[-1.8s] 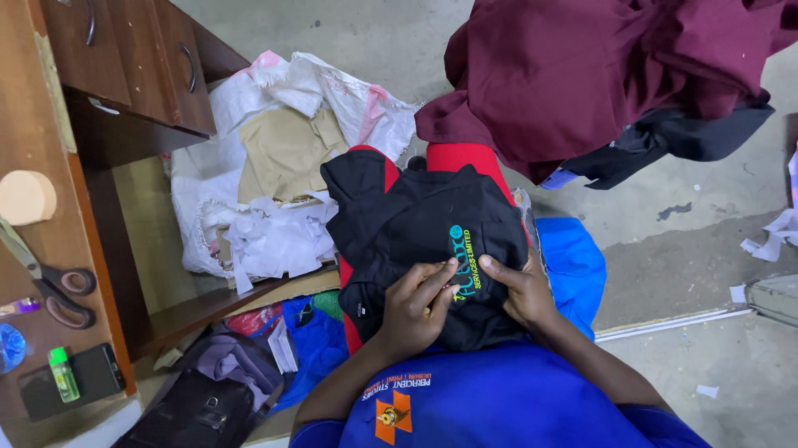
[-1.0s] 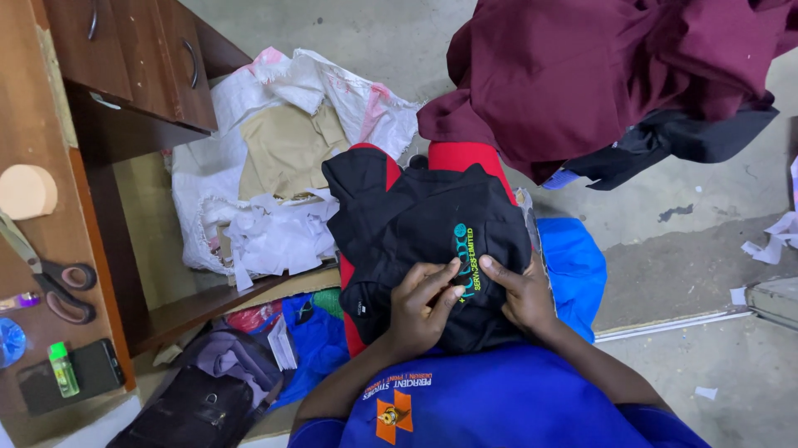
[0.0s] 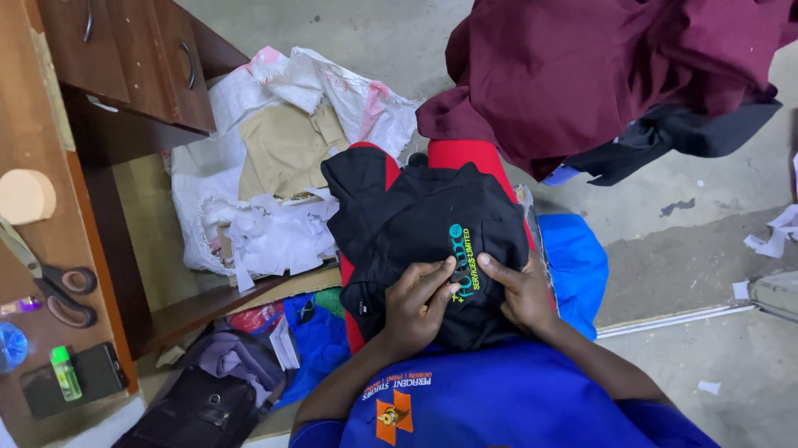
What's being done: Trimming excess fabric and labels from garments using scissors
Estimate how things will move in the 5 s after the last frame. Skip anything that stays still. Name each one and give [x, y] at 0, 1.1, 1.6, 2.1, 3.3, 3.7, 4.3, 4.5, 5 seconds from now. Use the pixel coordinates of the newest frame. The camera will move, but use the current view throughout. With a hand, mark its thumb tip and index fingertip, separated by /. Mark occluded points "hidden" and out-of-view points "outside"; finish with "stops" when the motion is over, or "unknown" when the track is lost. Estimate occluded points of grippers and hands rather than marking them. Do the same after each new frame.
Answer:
right hand: [477, 246]/[481, 227] [471, 254]/[475, 235] [474, 254]/[475, 237] [475, 256]/[477, 235] [474, 257]/[475, 237] [472, 257]/[473, 237] [470, 263]/[473, 244] stops

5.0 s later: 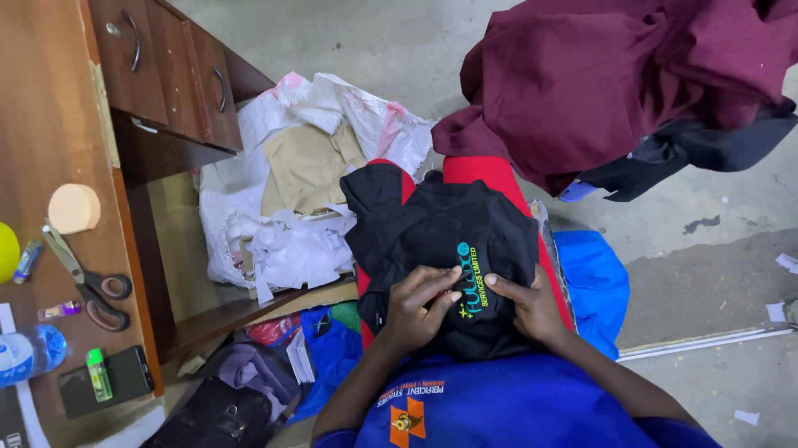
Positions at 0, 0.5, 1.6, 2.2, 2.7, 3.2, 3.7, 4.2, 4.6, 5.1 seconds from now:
right hand: [484, 276]/[488, 252] [482, 279]/[485, 259] [475, 281]/[479, 261] [478, 279]/[484, 264] [477, 277]/[484, 265] [477, 278]/[483, 266] [477, 279]/[484, 261] [480, 279]/[485, 258] [510, 259]/[508, 248] [470, 299]/[470, 280]

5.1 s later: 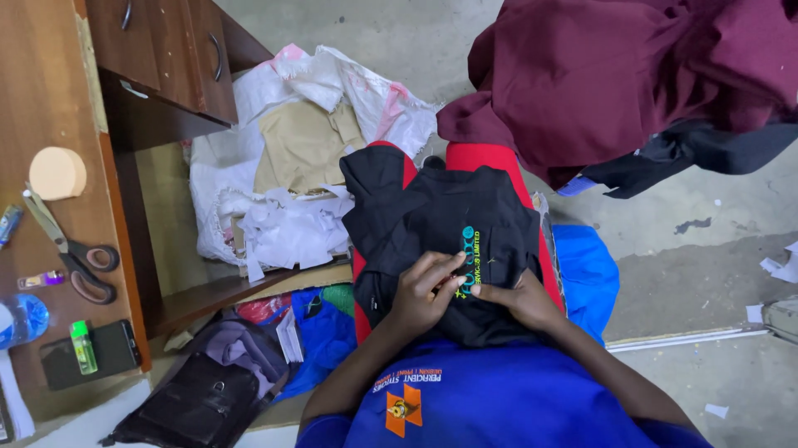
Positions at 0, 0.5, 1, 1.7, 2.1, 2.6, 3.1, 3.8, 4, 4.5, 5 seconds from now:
black shirt with embroidered logo: [443, 236] [455, 240] stops
left hand: [462, 277]/[464, 254] [469, 295]/[470, 272] [471, 287]/[468, 264] [468, 284]/[468, 263] [467, 281]/[466, 261] [468, 282]/[470, 262] [467, 283]/[467, 262] [475, 292]/[473, 272] stops
right hand: [470, 289]/[471, 270] [499, 262]/[497, 254] [503, 255]/[498, 252] [503, 257]/[500, 248] [502, 258]/[500, 250] [503, 260]/[500, 251] [504, 262]/[502, 253] [504, 253]/[503, 246] stops

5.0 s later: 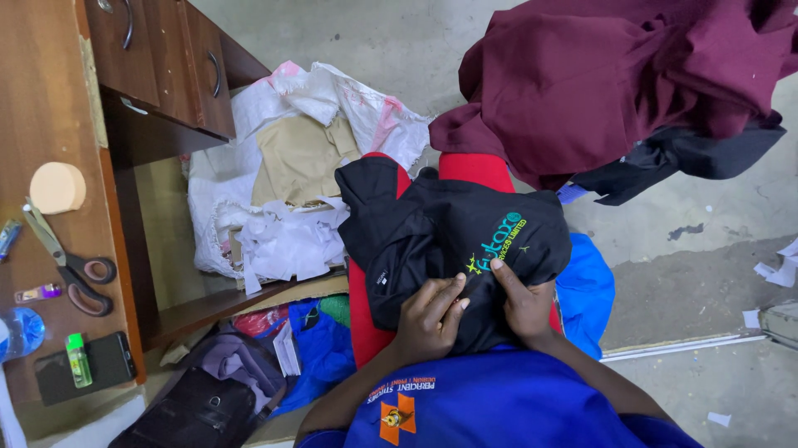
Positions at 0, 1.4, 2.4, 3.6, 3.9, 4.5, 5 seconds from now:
left hand: [467, 299]/[466, 279] [463, 296]/[466, 276] [458, 291]/[460, 273] [458, 356]/[482, 345] [431, 270]/[430, 234] [455, 295]/[463, 271] [452, 294]/[462, 272]
right hand: [498, 255]/[497, 246] [494, 256]/[493, 247] [494, 260]/[494, 251] [507, 284]/[494, 271] [508, 279]/[498, 268] [501, 278]/[498, 271] [491, 277]/[493, 278]

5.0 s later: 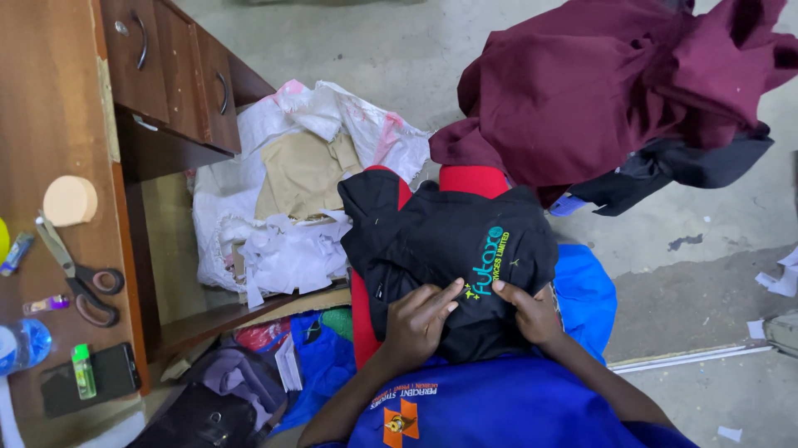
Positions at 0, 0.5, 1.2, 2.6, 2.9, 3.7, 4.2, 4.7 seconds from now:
black shirt with embroidered logo: [449, 258] [445, 252] [458, 244] [434, 254] [437, 254] [453, 258] [441, 252] [448, 257]
left hand: [456, 302]/[465, 279] [451, 323]/[464, 309] [431, 290]/[447, 280] [329, 272]/[338, 280] [432, 271]/[423, 287] [449, 257]/[447, 256] [410, 241]/[411, 234] [414, 228]/[421, 241]
right hand: [494, 285]/[495, 285] [494, 307]/[495, 307] [529, 231]/[516, 217] [500, 243]/[504, 220] [498, 237]/[491, 224] [478, 269]/[430, 248] [442, 315]/[422, 267] [486, 278]/[478, 259]

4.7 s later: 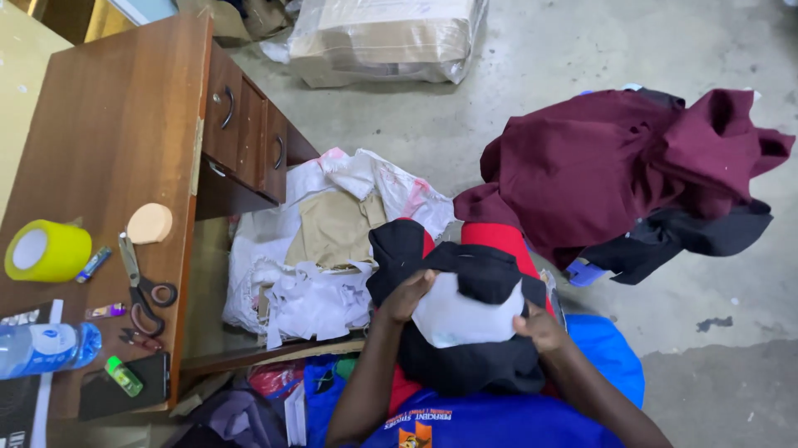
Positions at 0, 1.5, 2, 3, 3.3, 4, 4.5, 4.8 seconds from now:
black shirt with embroidered logo: [468, 305] [455, 325] [446, 303] [435, 303] [437, 294] [448, 303] [447, 310] [451, 312]
left hand: [438, 274]/[443, 287] [431, 305]/[434, 288] [450, 349]/[471, 301] [456, 325]/[465, 311] [474, 339]/[483, 330] [155, 294]/[137, 307] [145, 290]/[134, 309] [128, 316]/[142, 318]
right hand: [503, 330]/[495, 311] [532, 341]/[521, 353] [461, 295]/[459, 281] [488, 256]/[472, 253] [488, 301]/[478, 290] [469, 297]/[470, 307] [458, 314]/[463, 326] [470, 303]/[470, 313]

